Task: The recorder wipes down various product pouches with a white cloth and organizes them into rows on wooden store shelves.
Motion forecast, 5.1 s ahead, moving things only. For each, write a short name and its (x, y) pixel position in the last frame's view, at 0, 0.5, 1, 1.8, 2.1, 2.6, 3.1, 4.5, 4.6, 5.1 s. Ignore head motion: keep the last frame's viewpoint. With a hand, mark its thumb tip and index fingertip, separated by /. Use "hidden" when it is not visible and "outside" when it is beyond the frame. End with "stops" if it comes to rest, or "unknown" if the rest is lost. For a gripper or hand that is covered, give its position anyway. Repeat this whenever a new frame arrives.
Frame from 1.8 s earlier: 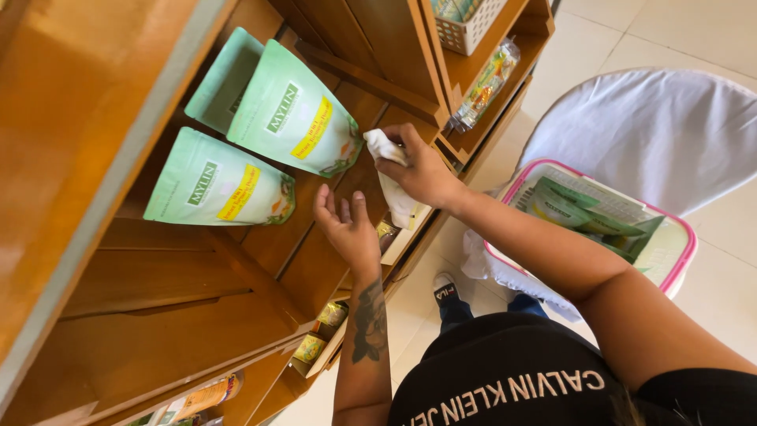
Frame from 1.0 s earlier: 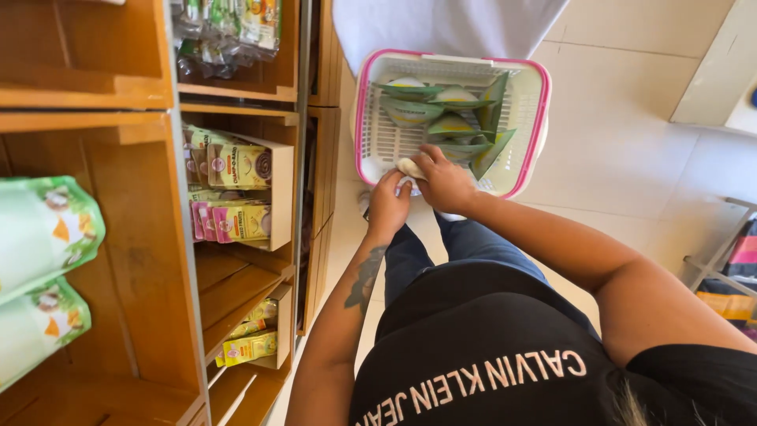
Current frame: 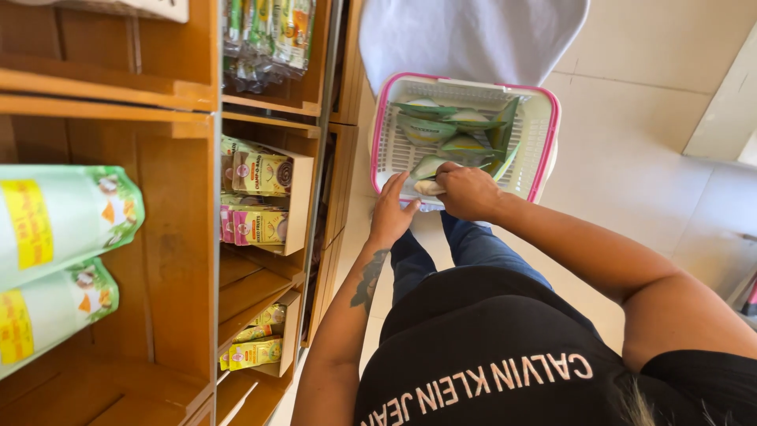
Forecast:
white cloth: (428, 187) (386, 258) (385, 194) (300, 260) (260, 293) (163, 320) (145, 321) (139, 327) (134, 316) (341, 184)
green Mylin pouch: (433, 168) (371, 241) (337, 215) (224, 231) (141, 290) (68, 337) (47, 331) (45, 320) stops
left hand: (419, 205)/(408, 173) (401, 248)/(385, 204) (358, 249)/(360, 226) (286, 268)/(266, 243) (219, 310)/(193, 292) (126, 341)/(103, 337) (140, 334)/(99, 343) (122, 367)/(55, 399) (136, 351)/(78, 367) (343, 198)/(322, 174)
right hand: (443, 198)/(444, 189) (398, 277)/(409, 258) (380, 207)/(375, 165) (329, 265)/(289, 264) (241, 298)/(197, 268) (131, 323)/(88, 299) (109, 326)/(62, 299) (117, 340)/(94, 311) (125, 336)/(104, 308) (333, 189)/(324, 165)

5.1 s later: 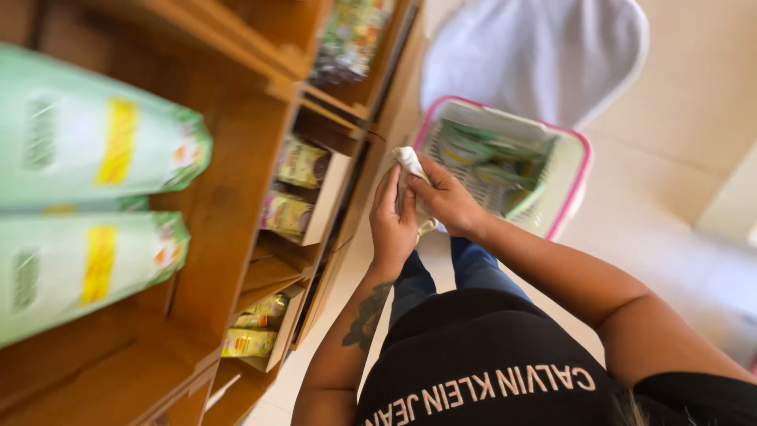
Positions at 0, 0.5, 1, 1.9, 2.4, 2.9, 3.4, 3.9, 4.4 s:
white cloth: (413, 178) (494, 170) (490, 174) (545, 112) (553, 124) (469, 200) (341, 194) (308, 186) (299, 175)
green Mylin pouch: hidden (501, 147) (502, 158) (458, 183) (432, 167) (366, 168) (245, 155) (214, 166) (189, 139)
left hand: (412, 190)/(400, 165) (487, 184)/(489, 166) (477, 188)/(476, 168) (464, 216)/(459, 194) (449, 204)/(434, 178) (386, 199)/(376, 180) (278, 187)/(261, 175) (273, 203)/(228, 201) (265, 191)/(233, 188)
right hand: (407, 180)/(400, 159) (501, 184)/(497, 176) (501, 183)/(502, 181) (542, 137)/(545, 82) (556, 104)/(571, 69) (480, 205)/(459, 185) (306, 183)/(286, 147) (275, 191)/(265, 138) (271, 176)/(269, 135)

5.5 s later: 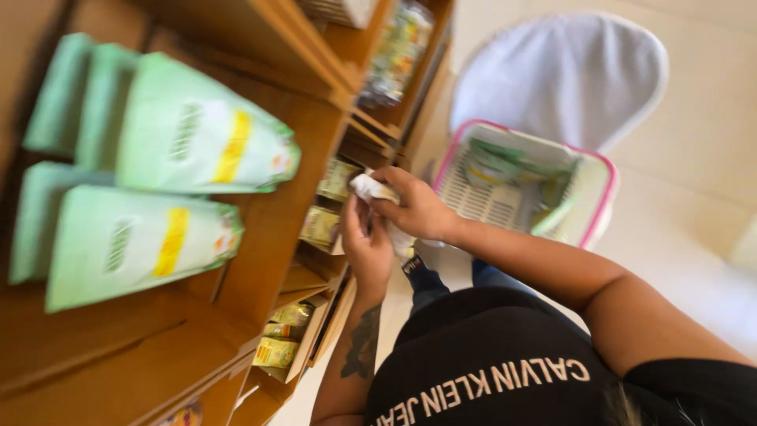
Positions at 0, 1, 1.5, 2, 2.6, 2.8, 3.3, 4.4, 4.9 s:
white cloth: (378, 201) (573, 237) (515, 213) (492, 221) (507, 188) (553, 155) (485, 206) (500, 230) (466, 208)
green Mylin pouch: (551, 217) (551, 217) (514, 209) (484, 219) (465, 209) (456, 186) (420, 172) (463, 160) (430, 190)
left hand: (382, 210)/(359, 190) (510, 231)/(509, 213) (484, 234)/(483, 216) (477, 244)/(484, 211) (485, 233)/(477, 214) (463, 221)/(464, 204) (427, 208)/(427, 198) (445, 180)/(442, 163) (407, 219)/(452, 211)
right hand: (374, 209)/(371, 181) (533, 237)/(528, 237) (525, 220)/(529, 216) (504, 228)/(507, 224) (517, 197)/(498, 167) (548, 148)/(557, 105) (507, 230)/(493, 210) (495, 181)/(473, 168) (466, 222)/(465, 175)

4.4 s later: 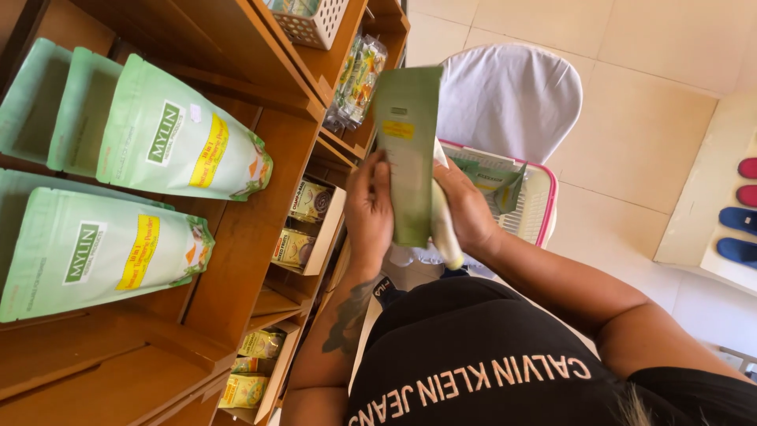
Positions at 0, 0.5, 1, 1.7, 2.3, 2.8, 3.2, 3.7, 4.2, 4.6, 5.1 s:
white cloth: (442, 211) (403, 187) (382, 181) (441, 196) (434, 211) (429, 197) (450, 158) (457, 155) (471, 125) (438, 172) (367, 200)
green Mylin pouch: (408, 151) (377, 181) (335, 170) (364, 169) (345, 171) (339, 154) (379, 170) (386, 181) (389, 167) (357, 147) (314, 163)
left hand: (386, 165)/(385, 153) (354, 208)/(399, 199) (337, 211)/(339, 187) (323, 184)/(344, 154) (381, 217)/(349, 176) (400, 232)/(374, 196) (422, 257)/(405, 219) (426, 269)/(409, 219) (437, 262)/(412, 210) (407, 242)/(385, 187) (348, 230)/(307, 201)
right hand: (433, 162)/(412, 152) (404, 199)/(399, 155) (374, 238)/(370, 186) (431, 171)/(426, 170) (413, 195)/(414, 190) (409, 179)/(409, 180) (434, 138)/(430, 140) (440, 135)/(436, 129) (459, 106)/(455, 98) (419, 160)/(413, 151) (350, 194)/(344, 178)

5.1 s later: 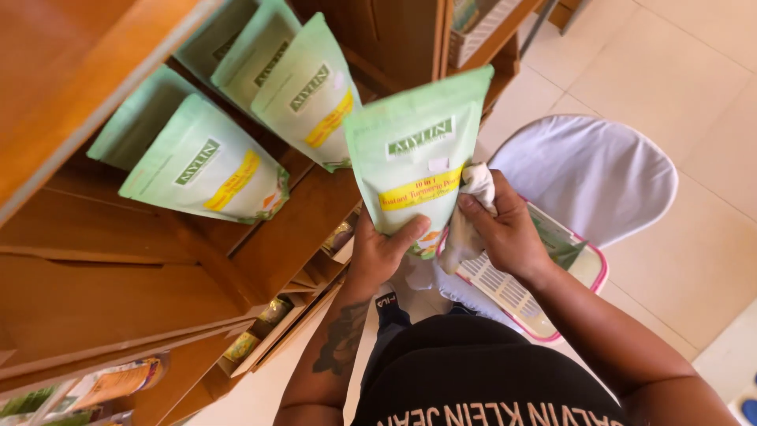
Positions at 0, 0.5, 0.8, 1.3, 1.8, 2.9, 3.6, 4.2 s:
white cloth: (470, 211) (334, 206) (311, 208) (309, 204) (334, 216) (481, 209) (520, 206) (484, 226)
green Mylin pouch: (418, 160) (275, 191) (250, 193) (243, 190) (250, 175) stops
left hand: (437, 230)/(411, 189) (303, 225)/(269, 207) (278, 220)/(241, 208) (281, 216)/(228, 213) (331, 231)/(285, 218) (470, 204)/(469, 183) (510, 222)/(511, 208) (482, 232)/(478, 219)
right hand: (457, 199)/(458, 183) (319, 200)/(315, 176) (297, 199)/(296, 172) (297, 197)/(297, 173) (329, 226)/(322, 208) (476, 207)/(472, 199) (522, 216)/(522, 203) (490, 237)/(492, 234)

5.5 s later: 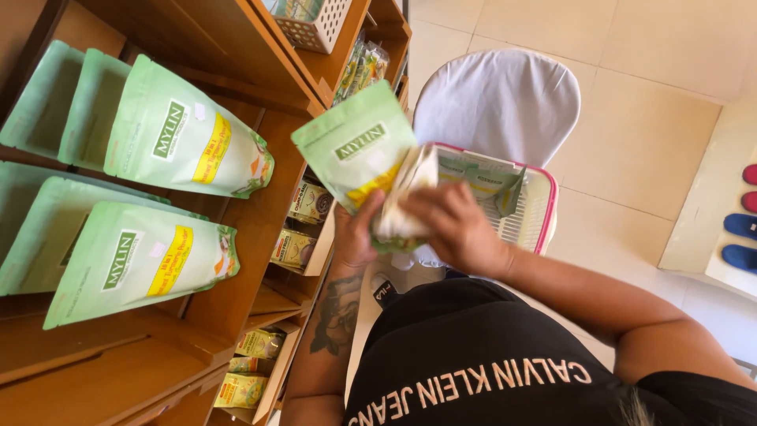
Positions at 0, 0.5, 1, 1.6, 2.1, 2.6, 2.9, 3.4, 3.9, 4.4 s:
white cloth: (406, 199) (407, 144) (404, 192) (294, 162) (285, 166) (282, 159) (282, 158) (283, 158) (306, 150) (423, 180)
green Mylin pouch: (363, 160) (381, 191) (355, 175) (237, 155) (212, 158) (213, 145) (209, 140) (203, 133) stops
left hand: (380, 193)/(372, 172) (393, 212)/(384, 194) (371, 207)/(360, 194) (265, 177)/(245, 172) (269, 179)/(196, 195) (275, 166)/(200, 174) (278, 166)/(195, 178) (271, 176)/(215, 176) (291, 194)/(224, 195) (420, 197)/(404, 168)
right hand: (410, 231)/(404, 202) (406, 155)/(401, 127) (400, 207)/(391, 164) (279, 162)/(265, 119) (267, 173)/(258, 121) (268, 166)/(257, 119) (266, 163)/(255, 117) (269, 159)/(262, 112) (296, 152)/(299, 114) (423, 192)/(420, 167)

